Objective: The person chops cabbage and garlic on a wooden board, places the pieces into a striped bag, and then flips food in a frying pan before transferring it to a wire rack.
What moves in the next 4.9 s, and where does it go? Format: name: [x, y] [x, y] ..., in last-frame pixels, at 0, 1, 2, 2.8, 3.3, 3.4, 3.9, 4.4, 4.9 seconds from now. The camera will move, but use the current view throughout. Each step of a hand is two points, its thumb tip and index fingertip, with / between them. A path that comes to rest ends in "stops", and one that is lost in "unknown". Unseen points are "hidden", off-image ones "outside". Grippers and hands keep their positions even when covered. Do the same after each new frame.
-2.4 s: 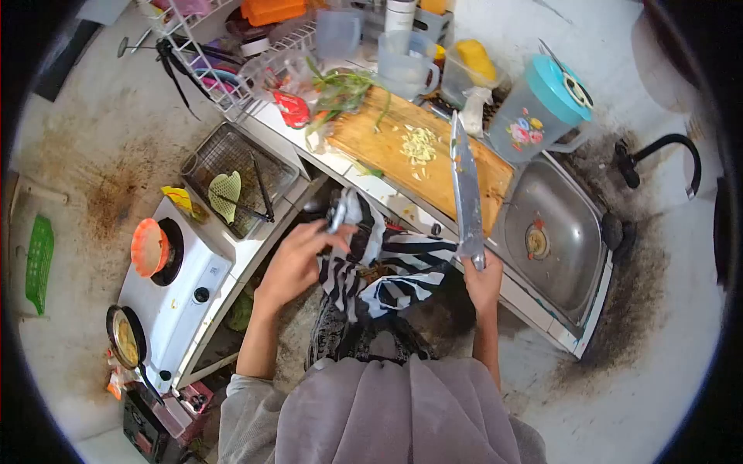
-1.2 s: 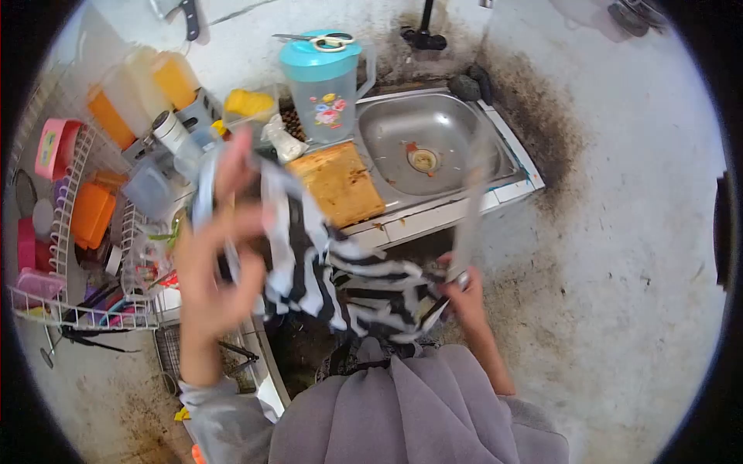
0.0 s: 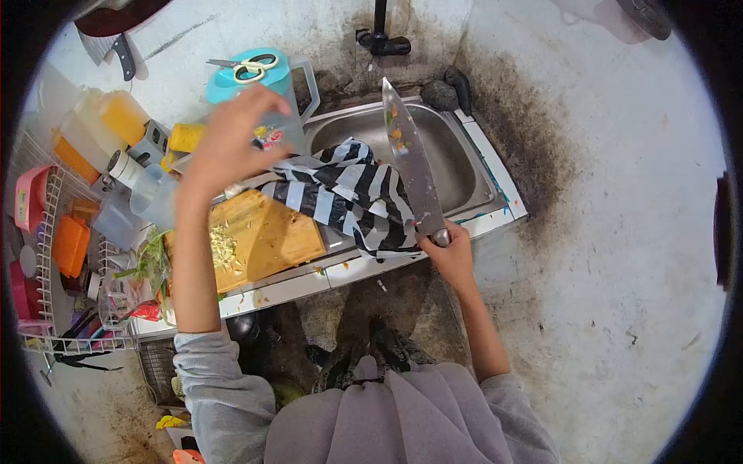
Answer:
large steel kitchen knife: [414, 168] [445, 127] [433, 168] [345, 236] [393, 271] [397, 270] [366, 248] [377, 248] [361, 199]
black and white striped plastic bag: [348, 197] [381, 147] [359, 152] [335, 188] [339, 183] [336, 184] [369, 184] [371, 179] [352, 193]
left hand: [294, 157]/[296, 129] [357, 205]/[357, 195] [357, 199]/[362, 180] [280, 281]/[265, 265] [278, 172]/[261, 150] [277, 167]/[272, 152] [361, 217]/[364, 187] [350, 190]/[354, 173] [296, 159]/[314, 157]
right hand: [419, 233]/[415, 227] [450, 188]/[451, 184] [437, 226]/[447, 206] [398, 308]/[381, 269] [444, 313]/[421, 304] [441, 304]/[422, 296] [359, 235]/[354, 240] [407, 275]/[392, 269] [383, 239]/[371, 240]

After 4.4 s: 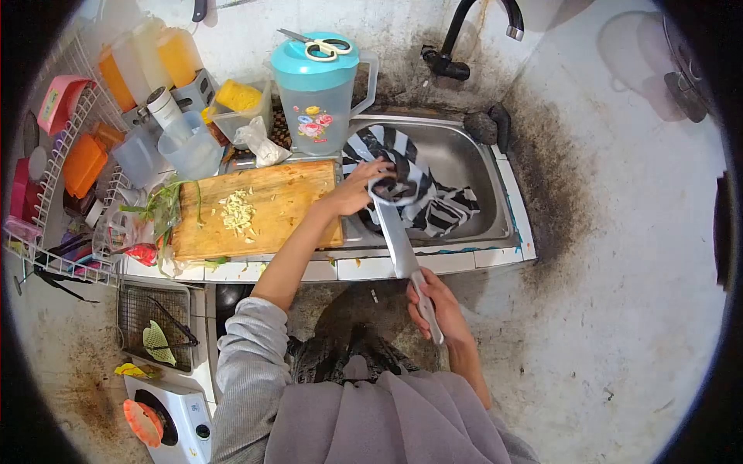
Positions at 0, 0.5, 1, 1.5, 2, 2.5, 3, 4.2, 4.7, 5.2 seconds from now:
large steel kitchen knife: [401, 249] [395, 201] [395, 262] [396, 259] [402, 224] [408, 226] [413, 229] [247, 243] [244, 226] [231, 227]
black and white striped plastic bag: [406, 186] [386, 194] [394, 183] [406, 183] [409, 191] [403, 189] [401, 186] [389, 189] stops
pile of chopped garlic: [237, 212] [237, 212] [237, 212] [237, 212] [237, 212] [237, 212] [237, 212] [237, 212] [254, 208] [248, 204]
left hand: [384, 191]/[391, 176] [341, 147]/[357, 150] [348, 155]/[356, 145] [364, 198]/[377, 176] [358, 173]/[371, 153] [392, 235]/[412, 207] [388, 212]/[389, 194] [211, 249]/[186, 220] [199, 237]/[189, 214] [207, 234]/[203, 215]
right hand: [424, 282]/[409, 274] [406, 244]/[393, 242] [410, 294]/[400, 296] [415, 292]/[401, 291] [424, 278]/[418, 249] [420, 239]/[425, 229] [427, 263]/[437, 246] [278, 282]/[274, 255] [260, 274]/[257, 247] [248, 276]/[245, 249]

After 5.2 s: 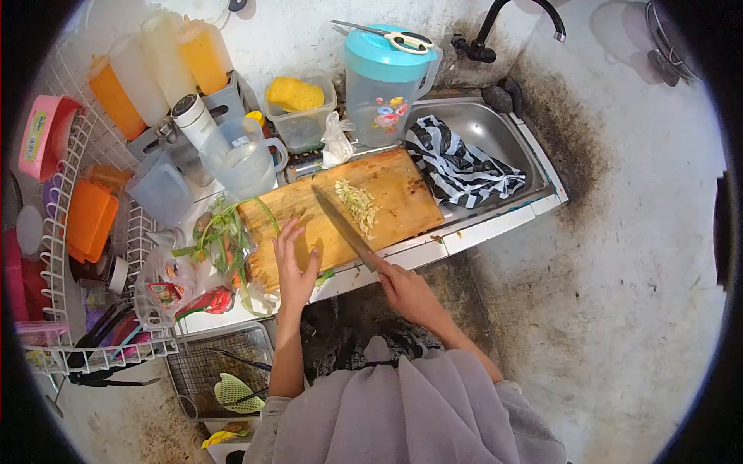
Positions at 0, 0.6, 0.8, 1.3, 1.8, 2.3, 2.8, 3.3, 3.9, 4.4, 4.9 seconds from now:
large steel kitchen knife: [348, 232] [429, 203] [432, 200] [430, 192] [428, 194] [431, 209] [474, 240] [487, 265] [471, 269] [474, 273] [468, 280]
pile of chopped garlic: [358, 204] [376, 190] stops
pale green vegetable scrap: [325, 276] [325, 276] [325, 276] [325, 276] [325, 276] [325, 276] [325, 276] [325, 276] [344, 267] [351, 251] [383, 258]
left hand: [314, 249]/[305, 229] [334, 254]/[329, 236] [338, 250]/[333, 234] [344, 247]/[335, 231] [323, 242]/[310, 221] [327, 244]/[314, 223] [374, 291]/[342, 268] [327, 298]/[306, 283] [325, 281]/[323, 274] [340, 269]/[340, 265] [386, 288]/[377, 268]
right hand: [384, 277]/[375, 249] [447, 253]/[448, 228] [455, 249]/[456, 224] [446, 236]/[448, 209] [450, 225]/[446, 200] [458, 258]/[459, 238] [478, 286]/[480, 278] [500, 304]/[501, 293] [488, 310]/[488, 300] [489, 312]/[492, 300] [486, 322]/[488, 308]

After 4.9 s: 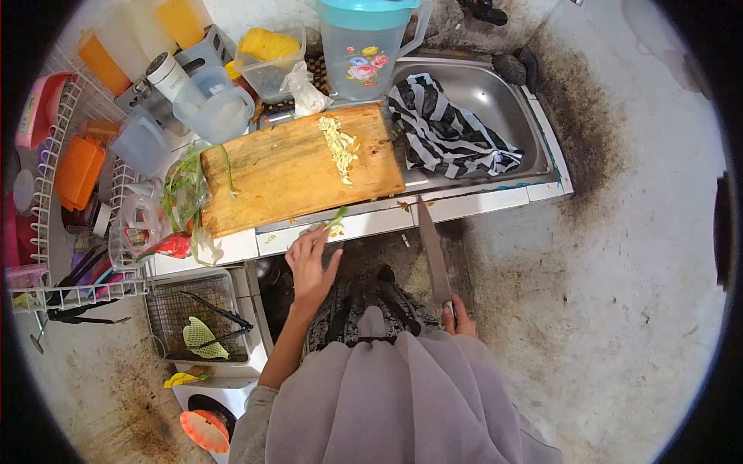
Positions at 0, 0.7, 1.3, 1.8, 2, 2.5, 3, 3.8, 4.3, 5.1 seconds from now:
large steel kitchen knife: [434, 258] [398, 268] [406, 264] [533, 205] [556, 138] [528, 112] [553, 126] [315, 282] [326, 289] [400, 273]
black and white striped plastic bag: [447, 132] [447, 132] [447, 132] [447, 132] [447, 132] [444, 122] [459, 117] [438, 128] stops
pale green vegetable scrap: [334, 219] [365, 215] [389, 201] [514, 157] [521, 158] [512, 122] hidden hidden hidden hidden
left hand: [335, 251]/[327, 228] [351, 234]/[349, 224] [363, 218]/[364, 212] [474, 174]/[470, 169] [475, 171]/[473, 166] [455, 138]/[455, 132] [440, 107]/[442, 92] [236, 229]/[234, 217] [254, 243]/[249, 233] [280, 247]/[278, 241]
right hand: [445, 309]/[452, 294] [429, 312]/[430, 293] [440, 308]/[437, 292] [526, 250]/[522, 244] [534, 186]/[535, 185] [514, 165]/[519, 156] [530, 176]/[534, 170] [358, 312]/[353, 291] [363, 327]/[365, 303] [409, 315]/[415, 299]

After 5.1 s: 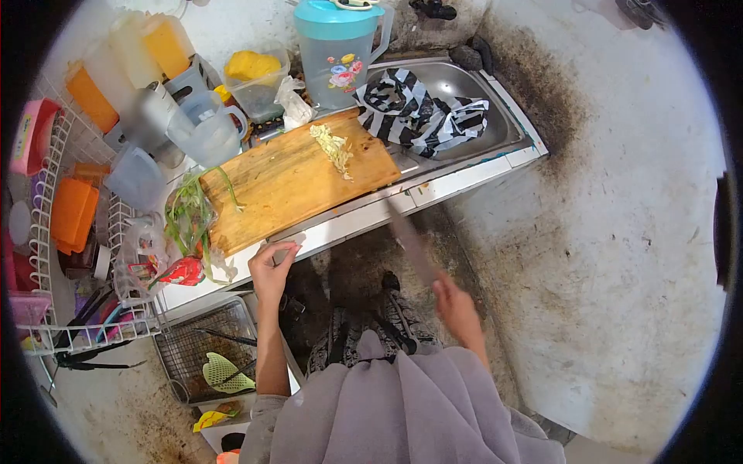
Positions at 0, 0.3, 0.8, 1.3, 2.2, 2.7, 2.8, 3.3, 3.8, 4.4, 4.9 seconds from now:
large steel kitchen knife: [414, 249] [400, 251] [448, 226] [449, 208] [374, 141] [376, 142] [379, 143] [377, 169] [297, 175] [287, 176] [308, 186]
black kitchen tongs: [232, 345] [232, 345] [232, 345] [232, 345] [232, 345] [232, 345] [232, 345] [232, 345] [232, 345] [232, 345] [229, 364]
left hand: [296, 248]/[293, 243] [290, 239]/[293, 239] [270, 239]/[269, 232] [265, 231]/[260, 212] [265, 266]/[246, 243] [271, 264]/[243, 242] [271, 265]/[242, 242] [212, 210]/[210, 193] [280, 243]/[271, 225] [354, 321]/[344, 312] [382, 390]/[371, 390]
right hand: [433, 286]/[434, 272] [442, 285]/[443, 271] [477, 261]/[478, 253] [464, 254]/[465, 259] [388, 186]/[395, 176] [388, 193]/[398, 176] [389, 197]/[399, 178] [383, 231]/[389, 220] [341, 220]/[327, 193] [322, 214]/[305, 181] [264, 373]/[232, 355]

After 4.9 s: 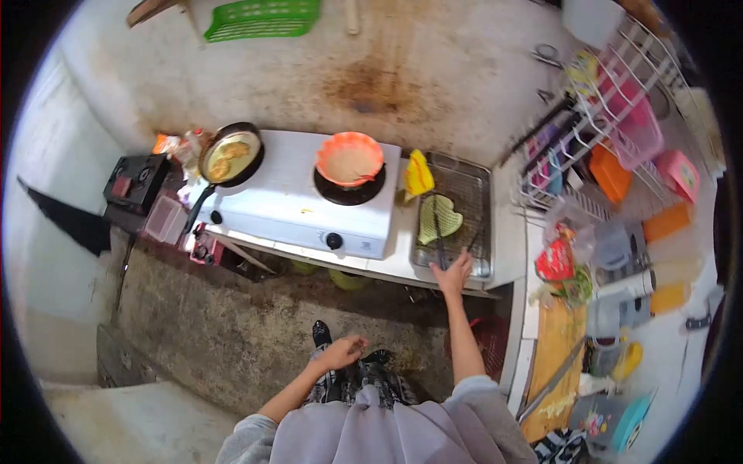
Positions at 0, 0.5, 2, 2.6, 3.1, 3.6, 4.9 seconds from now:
black kitchen tongs: [453, 238] [437, 223] [235, 132] [240, 139] [239, 126] [219, 148] [232, 135]
left hand: [360, 353]/[366, 343] [273, 336]/[278, 325] [179, 236]/[178, 225] [176, 228]/[177, 219] [190, 233]/[193, 223] stops
right hand: [434, 266]/[465, 251] [417, 259]/[456, 258] [242, 142]/[260, 138] [250, 144]/[269, 145] [250, 138]/[267, 129] [242, 163]/[247, 144] [244, 141]/[265, 141]

